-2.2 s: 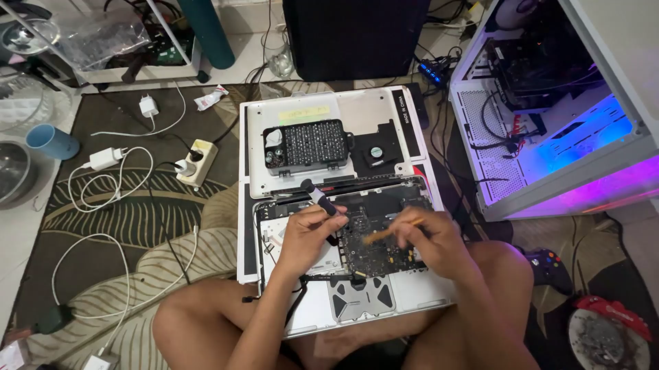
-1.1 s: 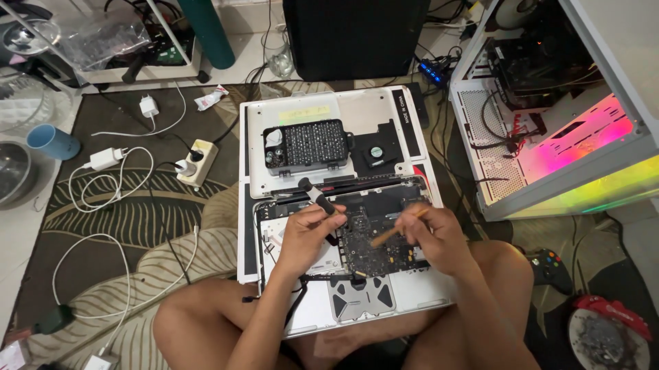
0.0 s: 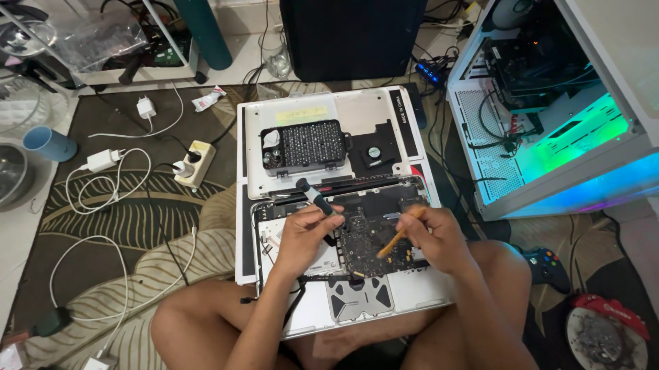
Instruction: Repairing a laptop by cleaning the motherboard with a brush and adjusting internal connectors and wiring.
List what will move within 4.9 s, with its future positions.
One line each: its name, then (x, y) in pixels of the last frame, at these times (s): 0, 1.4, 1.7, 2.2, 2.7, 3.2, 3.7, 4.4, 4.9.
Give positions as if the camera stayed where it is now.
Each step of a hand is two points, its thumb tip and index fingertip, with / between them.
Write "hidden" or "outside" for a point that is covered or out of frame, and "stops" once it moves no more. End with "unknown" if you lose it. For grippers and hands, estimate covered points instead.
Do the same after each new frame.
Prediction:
small orange brush: (398, 235) (408, 214) (412, 207) (420, 206) (425, 202) (434, 205) (448, 202) (446, 202) (430, 202)
right hand: (406, 217)/(401, 234) (416, 205)/(410, 218) (423, 201)/(413, 211) (430, 198)/(420, 209) (434, 196)/(425, 207) (445, 193)/(438, 206) (460, 188)/(451, 202) (458, 188)/(450, 200) (438, 194)/(430, 204)

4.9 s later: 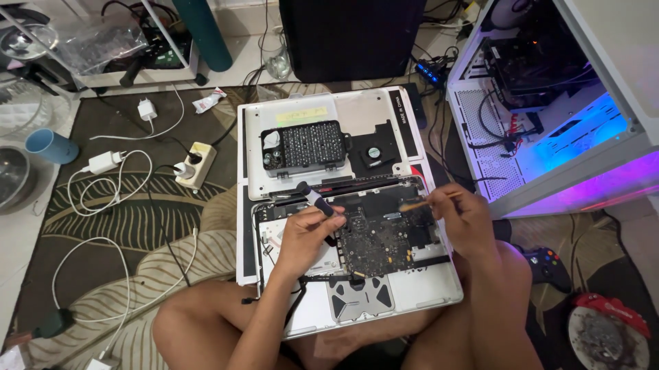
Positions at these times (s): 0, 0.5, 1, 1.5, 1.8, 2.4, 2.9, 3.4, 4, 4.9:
small orange brush: (429, 201) (427, 217) (418, 223) (414, 234) (417, 239) (413, 229) (419, 231) (407, 236) (396, 225) (393, 228)
right hand: (437, 194)/(430, 203) (432, 202)/(429, 221) (424, 211)/(424, 230) (417, 220)/(426, 241) (415, 225)/(421, 244) (416, 213)/(420, 233) (419, 213)/(419, 231) (408, 224)/(410, 242) (403, 219)/(398, 233) (396, 225)/(391, 237)

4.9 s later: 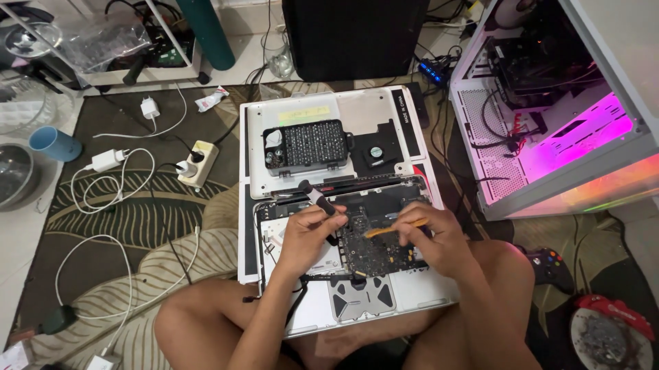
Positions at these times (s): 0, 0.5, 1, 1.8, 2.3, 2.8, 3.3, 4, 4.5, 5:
small orange brush: (395, 228) (392, 238) (396, 219) (370, 256) (379, 240) (391, 221) (385, 227) (395, 215) stops
black and silver screwdriver: (322, 201) (322, 202) (321, 202) (319, 201) (319, 200) (319, 199) (316, 201) (286, 194) hidden hidden
left hand: (346, 222)/(346, 218) (346, 221)/(345, 217) (345, 221)/(345, 217) (344, 221)/(344, 218) (344, 220)/(344, 214) (344, 219)/(344, 213) (344, 219)/(343, 214) (286, 195)/(300, 206) outside outside
right hand: (399, 225)/(393, 238) (393, 232)/(394, 248) (401, 213)/(396, 224) (375, 261)/(369, 268) (383, 239)/(379, 251) (393, 220)/(387, 226) (391, 221)/(382, 229) (400, 214)/(392, 217) (399, 210)/(388, 217) (395, 214)/(386, 219)

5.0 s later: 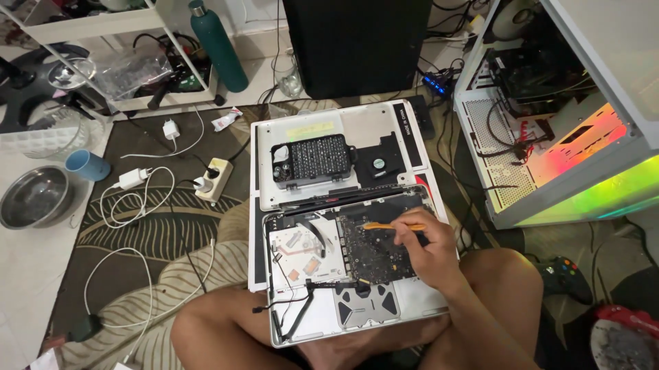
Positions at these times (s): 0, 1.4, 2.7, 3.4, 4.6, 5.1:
small orange brush: (394, 226) (395, 227) (396, 226) (396, 226) (377, 230) (374, 230)
left hand: outside outside (333, 233)/(332, 226) (331, 233)/(333, 232) (326, 225)/(326, 216) (326, 225)/(325, 218)
right hand: (399, 224)/(390, 230) (400, 224)/(391, 231) (402, 225)/(394, 230) (404, 220)/(395, 226) (381, 229)/(373, 231) (380, 231)/(371, 230)

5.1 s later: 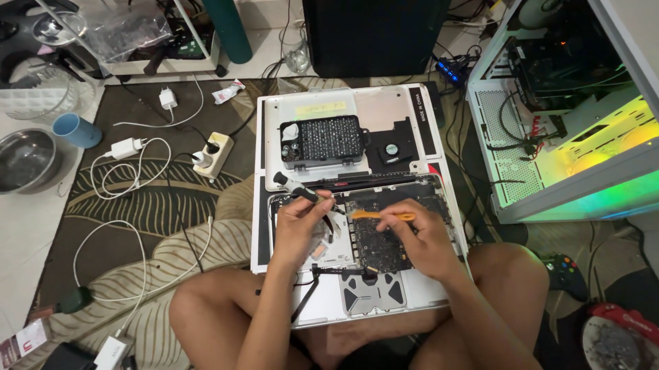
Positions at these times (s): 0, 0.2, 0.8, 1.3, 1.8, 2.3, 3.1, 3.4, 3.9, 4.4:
small orange brush: (382, 216) (386, 219) (384, 218) (383, 222) (384, 230) (385, 217) (388, 224) stops
black and silver screwdriver: (302, 191) (300, 192) (306, 195) (307, 194) (302, 194) (304, 194) (307, 196) (307, 198) (310, 203) (312, 202)
right hand: (388, 218)/(379, 216) (392, 218)/(382, 218) (390, 224)/(383, 226) (389, 227)/(379, 226) (390, 232)/(378, 234) (392, 223)/(382, 218) (393, 225)/(384, 229) stops

